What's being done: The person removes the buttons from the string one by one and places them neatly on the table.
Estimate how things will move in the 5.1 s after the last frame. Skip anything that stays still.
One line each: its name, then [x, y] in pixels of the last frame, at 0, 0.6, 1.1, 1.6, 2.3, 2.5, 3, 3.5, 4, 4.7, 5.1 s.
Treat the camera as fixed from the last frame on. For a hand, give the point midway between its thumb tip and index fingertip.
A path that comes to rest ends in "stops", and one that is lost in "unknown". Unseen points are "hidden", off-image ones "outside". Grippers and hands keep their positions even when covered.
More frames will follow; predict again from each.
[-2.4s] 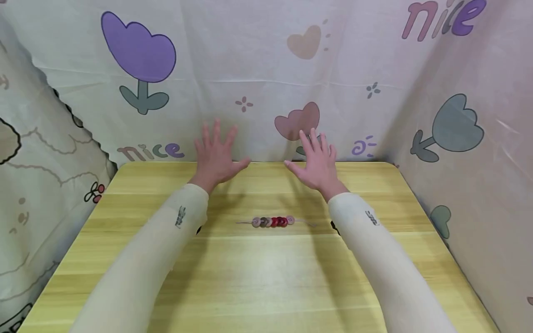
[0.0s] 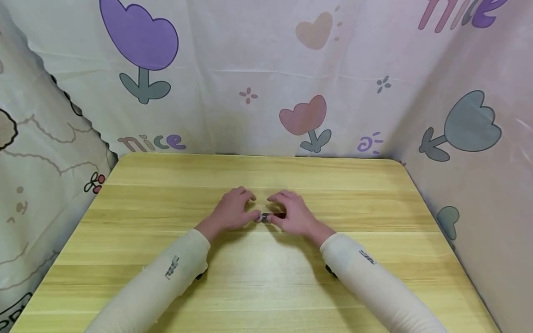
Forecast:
pink button: [259, 217] [259, 217] [259, 217] [259, 217] [256, 215] [257, 216] [260, 206] stops
dark brown button: [265, 217] [265, 217] [265, 217] [265, 217] [263, 215] [263, 215] [266, 206] stops
left hand: [252, 208] [255, 216] [255, 222] [253, 220] [249, 223] [250, 219] [253, 209] [254, 208] [254, 210] [255, 209] [257, 213]
right hand: [262, 210] [263, 220] [262, 221] [261, 221] [262, 216] [262, 214] [265, 209] stops

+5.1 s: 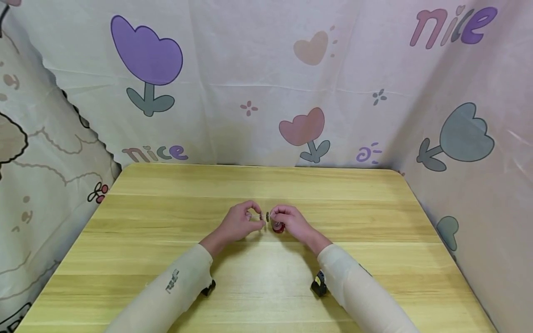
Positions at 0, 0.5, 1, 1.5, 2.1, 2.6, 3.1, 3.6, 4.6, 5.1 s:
pink button: [261, 217] [259, 217] [253, 216] [248, 215] [238, 216] [232, 216] stops
left hand: [257, 221] [256, 221] [249, 220] [245, 218] [234, 219] [226, 221] [224, 220] [224, 219] stops

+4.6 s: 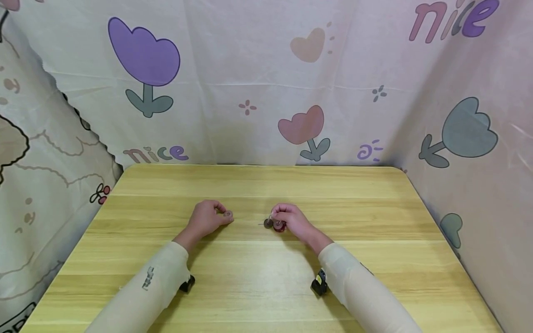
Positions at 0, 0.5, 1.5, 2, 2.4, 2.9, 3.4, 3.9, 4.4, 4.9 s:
dark brown button: [268, 223] [268, 223] [268, 223] [268, 223] [268, 222] [266, 221] [261, 217] [261, 220] [258, 216] [257, 217]
left hand: [222, 218] [226, 216] [249, 221] [255, 226] [255, 227] [253, 224] [249, 217] stops

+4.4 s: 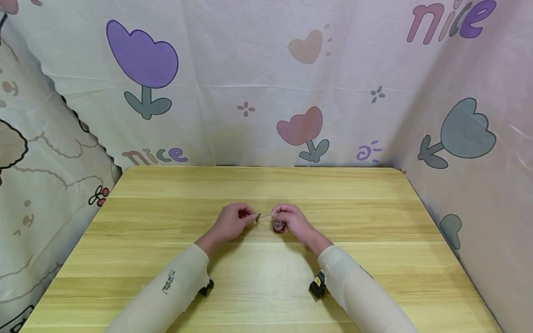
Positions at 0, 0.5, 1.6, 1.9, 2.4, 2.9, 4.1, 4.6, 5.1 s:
dark brown button: [257, 217] [256, 218] [254, 218] [251, 219] [251, 218] [246, 216] [222, 214] [214, 215] [213, 217]
left hand: [249, 220] [248, 220] [252, 218] [250, 223] [249, 221] [243, 219] [221, 218] [210, 220] [209, 221]

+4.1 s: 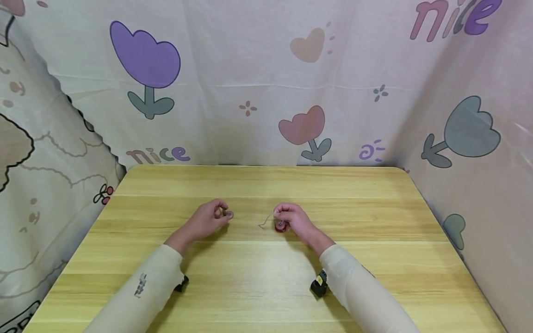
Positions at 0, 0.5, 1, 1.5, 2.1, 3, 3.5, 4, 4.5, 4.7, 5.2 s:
dark brown button: [224, 213] [215, 214] stops
left hand: [223, 216] [212, 218] [211, 219] [212, 218] [211, 218] [208, 218] [212, 215] [232, 211] [251, 212] [255, 214] [263, 218]

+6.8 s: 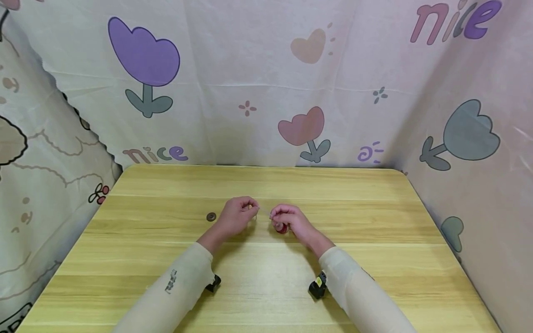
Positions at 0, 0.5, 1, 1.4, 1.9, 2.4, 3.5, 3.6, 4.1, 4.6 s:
string of buttons: [280, 227] [281, 228] [281, 228] [281, 228] [277, 226] [274, 226] [269, 228] [269, 229] [271, 224] [274, 223]
left hand: [253, 210] [247, 214] [255, 216] [263, 216] [259, 216] [258, 215] [256, 215] [255, 216] [251, 213] [248, 210]
right hand: [267, 220] [265, 221] [265, 220] [264, 220] [264, 220] [268, 225] [268, 234] [267, 233] [269, 227] [270, 225]

